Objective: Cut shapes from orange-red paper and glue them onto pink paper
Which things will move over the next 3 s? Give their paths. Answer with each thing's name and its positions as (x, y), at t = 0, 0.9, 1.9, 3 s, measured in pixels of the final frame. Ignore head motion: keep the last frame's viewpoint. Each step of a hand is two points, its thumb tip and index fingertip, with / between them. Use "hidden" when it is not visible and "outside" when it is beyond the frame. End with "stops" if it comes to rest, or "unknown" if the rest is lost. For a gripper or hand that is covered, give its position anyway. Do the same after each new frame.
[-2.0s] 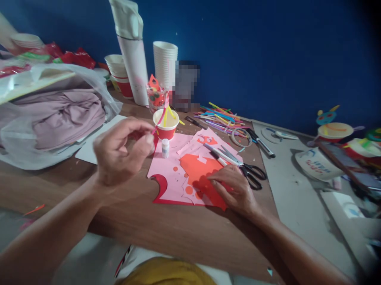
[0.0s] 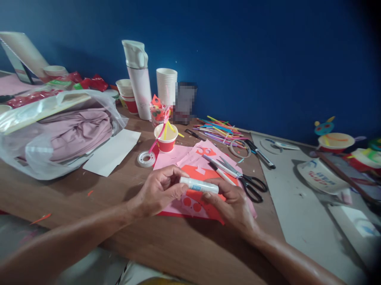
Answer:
white glue stick: (199, 186) (195, 184) (215, 192) (209, 203)
left hand: (189, 185)/(188, 181) (186, 187)/(185, 179) (190, 220)/(191, 218) (194, 229)/(190, 221)
right hand: (203, 194)/(201, 190) (204, 189)/(205, 186) (209, 196)/(209, 194) (201, 208)/(201, 206)

